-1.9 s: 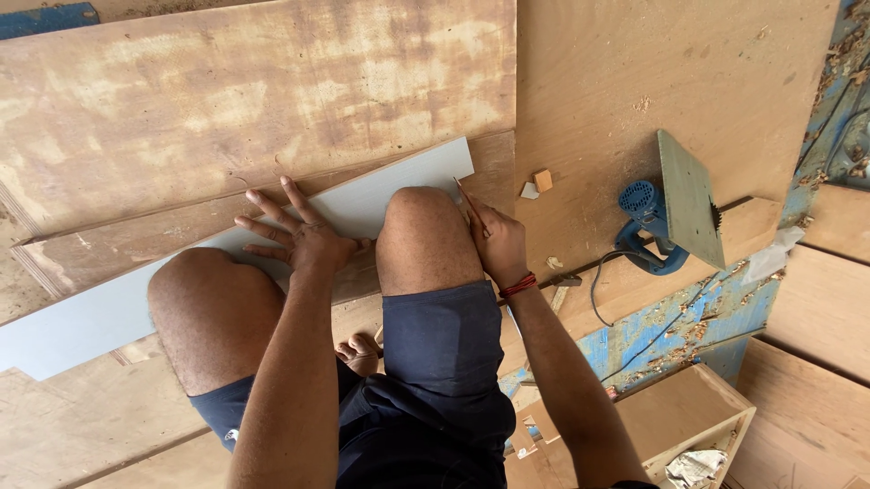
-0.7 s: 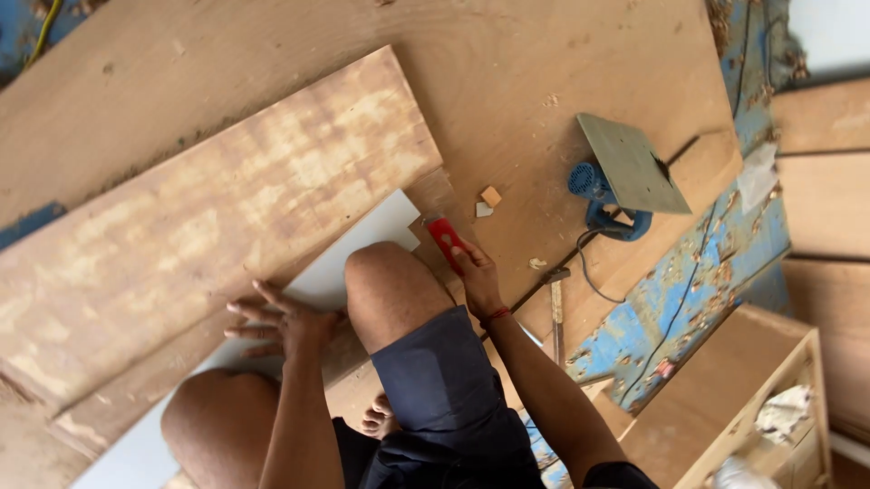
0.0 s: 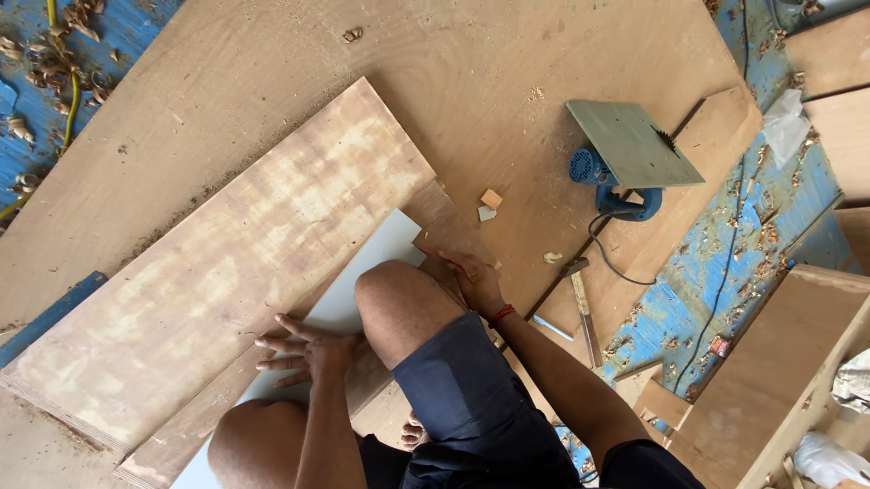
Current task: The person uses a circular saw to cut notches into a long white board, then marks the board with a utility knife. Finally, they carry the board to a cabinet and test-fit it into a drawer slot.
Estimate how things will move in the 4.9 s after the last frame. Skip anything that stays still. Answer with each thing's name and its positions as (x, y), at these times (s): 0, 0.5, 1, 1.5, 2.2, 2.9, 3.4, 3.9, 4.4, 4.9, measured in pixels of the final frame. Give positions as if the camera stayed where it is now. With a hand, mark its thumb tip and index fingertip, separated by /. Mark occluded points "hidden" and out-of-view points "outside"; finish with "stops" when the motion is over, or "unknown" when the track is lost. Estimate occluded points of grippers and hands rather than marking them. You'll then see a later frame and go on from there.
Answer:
long white notched board: (288, 367) (288, 367) (288, 367) (288, 367) (288, 367) (288, 367) (288, 367) (288, 367) (302, 335) (298, 360)
red utility knife: (438, 258) (441, 260) (445, 261) (449, 254) (443, 254) (444, 259) (470, 274) (487, 309) (491, 318) (495, 327)
left hand: (365, 325)/(274, 319) (369, 324)/(275, 319) (368, 320)/(277, 319) (368, 320)/(280, 316) (373, 321)/(279, 317) (373, 318)/(280, 319) (374, 320)/(281, 316) (356, 355)/(294, 320) (341, 353)/(292, 316) (349, 364)/(290, 325)
right hand: (452, 265)/(443, 254) (450, 265)/(436, 251) (452, 263)/(434, 248) (450, 264)/(438, 248) (453, 262)/(435, 248) (447, 263)/(427, 243) (474, 267)/(467, 260) (504, 300)/(499, 293) (585, 381)/(571, 367) (630, 398)/(649, 366)

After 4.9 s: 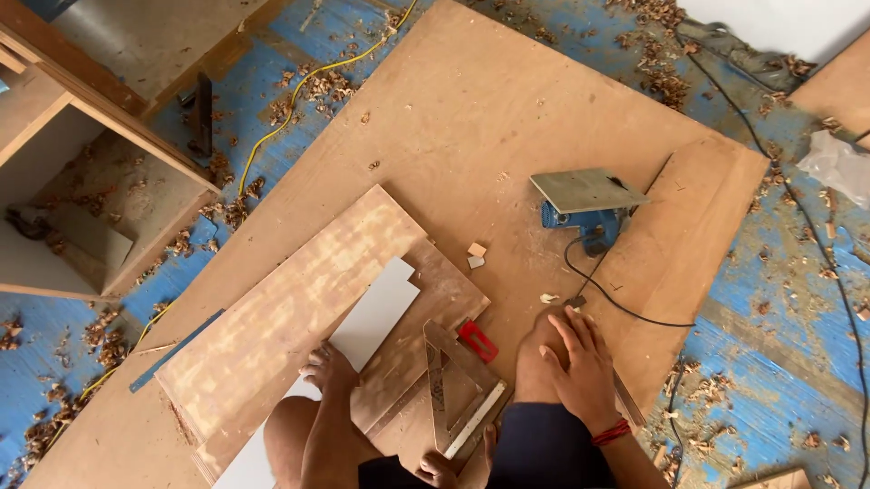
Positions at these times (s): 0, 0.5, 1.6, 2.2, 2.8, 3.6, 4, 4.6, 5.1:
long white notched board: (322, 371) (306, 405) hidden hidden outside outside outside outside outside
left hand: (361, 381)/(319, 340) (351, 405)/(310, 361) outside outside outside outside outside outside outside
right hand: (543, 349)/(553, 316) (506, 361)/(504, 331) unknown

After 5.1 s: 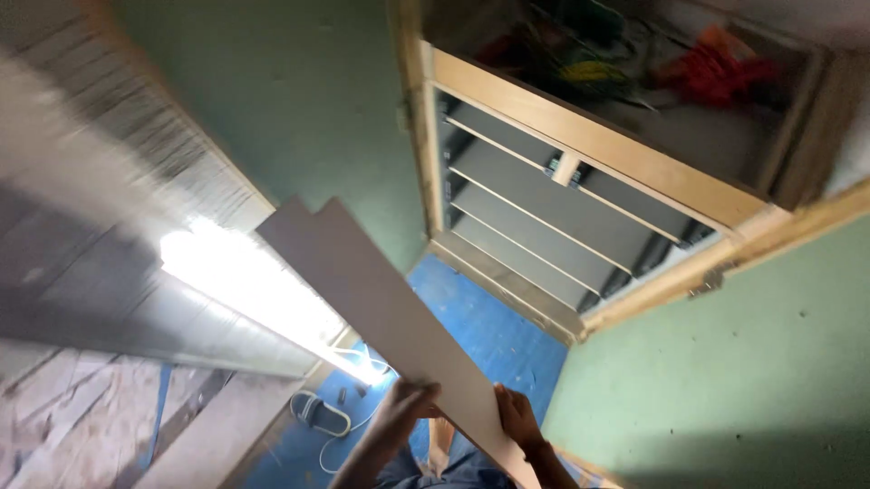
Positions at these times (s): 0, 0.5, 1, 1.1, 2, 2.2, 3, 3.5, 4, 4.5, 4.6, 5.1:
long white notched board: (415, 346) (423, 278) (447, 253) (449, 252) (449, 261) (450, 254) (466, 274) (466, 272) (489, 277) (487, 277) (489, 281) (496, 286)
left hand: (439, 390)/(449, 388) (435, 290)/(441, 302) (460, 259)/(459, 274) (463, 261)/(462, 275) (460, 271)/(456, 275) (458, 267)/(451, 277) (453, 253)/(462, 263) (446, 268)/(450, 271) (463, 270)/(468, 272) (471, 276)/(474, 279) stops
right hand: (503, 390)/(503, 410) (518, 386)/(519, 381) (521, 387)/(517, 388) (525, 382)/(520, 387) (534, 357)/(529, 359) (535, 384)/(529, 386) (543, 365)/(531, 364) (526, 327)/(521, 333) (538, 322)/(533, 329) (541, 322)/(537, 328) (541, 323)/(536, 329) (538, 331)/(535, 336)

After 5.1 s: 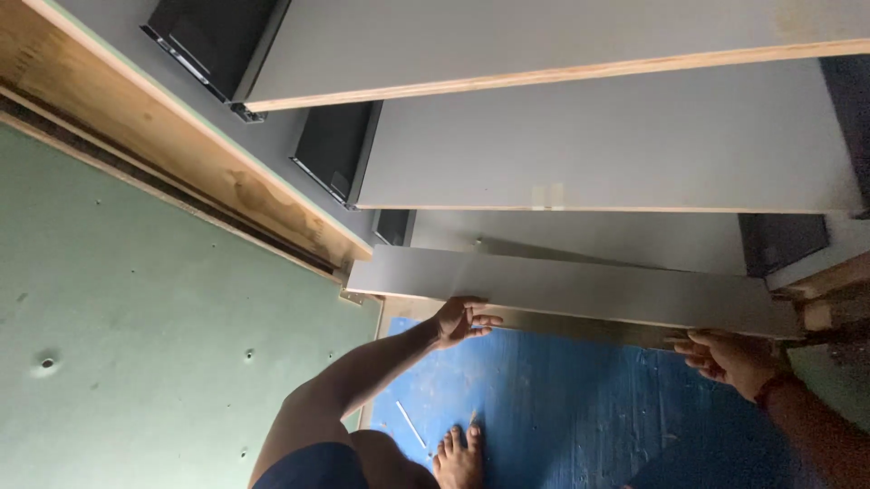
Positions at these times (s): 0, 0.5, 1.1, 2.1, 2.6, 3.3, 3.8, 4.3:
long white notched board: (544, 285) (555, 285) (563, 281) (562, 282) (552, 276) (553, 276) (564, 273) (575, 270)
left hand: (484, 299)/(492, 303) (486, 294)/(496, 296) (495, 292)/(503, 306) (476, 285)/(489, 314) (469, 284)/(476, 305) (456, 298)/(466, 307) (458, 287)/(464, 303) (441, 280)/(453, 300)
right hand: (690, 331)/(685, 342) (682, 348)/(682, 357) (689, 360)/(693, 366) (680, 363)/(685, 375) (716, 334)/(740, 322) (707, 352)/(722, 324) (701, 351)/(716, 305) (707, 354)/(719, 304)

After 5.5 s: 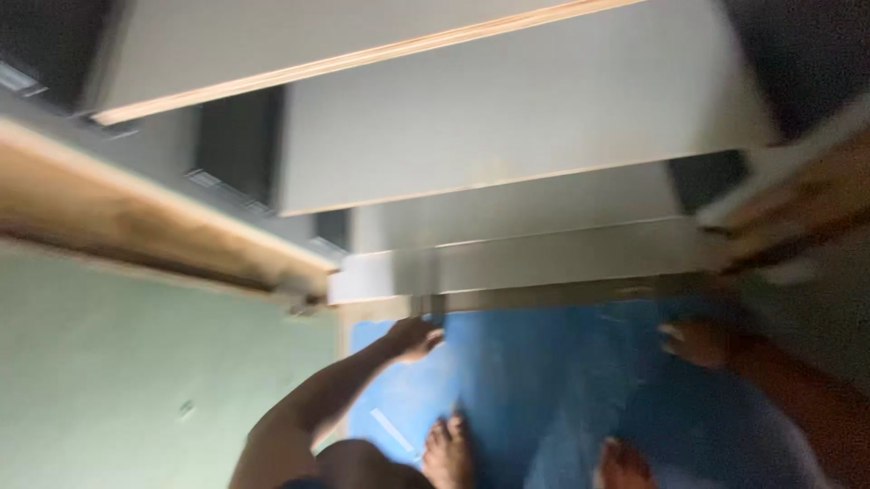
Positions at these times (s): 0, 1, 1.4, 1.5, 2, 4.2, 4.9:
left hand: (441, 339)/(438, 338) (454, 329)/(443, 333) (442, 337)/(436, 337) (447, 330)/(443, 329) (432, 281)/(458, 249) (364, 288)/(368, 292) (371, 285)/(378, 288)
right hand: (660, 344)/(660, 330) (613, 445)/(619, 433) (619, 445)/(624, 430) (618, 442)/(623, 426) (617, 438)/(623, 423) (695, 246)/(684, 251) (686, 256)/(676, 261)

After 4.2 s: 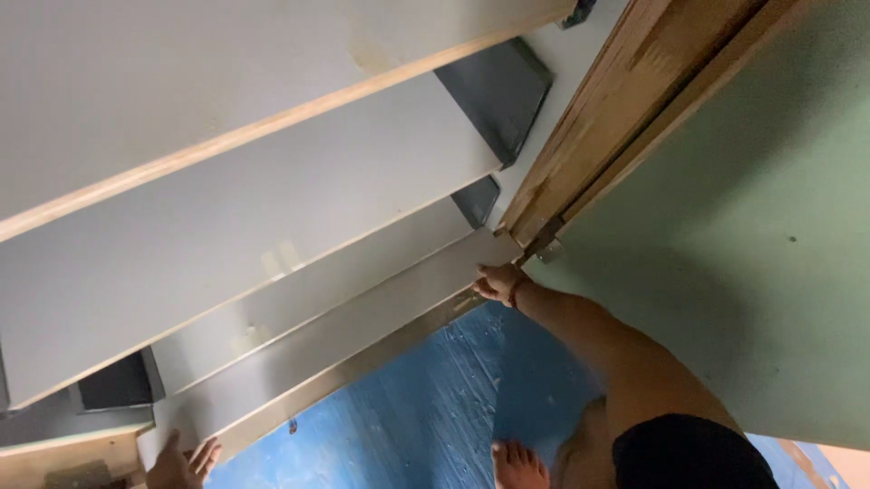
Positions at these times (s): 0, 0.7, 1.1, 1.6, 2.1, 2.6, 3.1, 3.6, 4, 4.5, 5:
long white notched board: (340, 334) (341, 348) (363, 350) (347, 336) (339, 332) (340, 336) (343, 356) (332, 352) (309, 321) (331, 338) (334, 332)
left hand: (174, 455)/(184, 454) (183, 446)/(196, 443) (159, 484)/(165, 480) (137, 474)/(148, 470) (130, 452)/(138, 448) (137, 460)/(145, 458) (162, 475)/(168, 462) (152, 464)/(164, 456) (145, 418)/(132, 406) (133, 452)/(140, 448) (139, 445)/(146, 439)
right hand: (480, 268)/(476, 273) (478, 277)/(475, 282) (490, 298)/(492, 295) (477, 265)/(476, 281) (466, 265)/(464, 279) (483, 270)/(476, 268) (493, 283)/(487, 282) (485, 269)/(481, 280) (450, 256)/(450, 273) (472, 269)/(472, 284) (463, 266)/(462, 276)

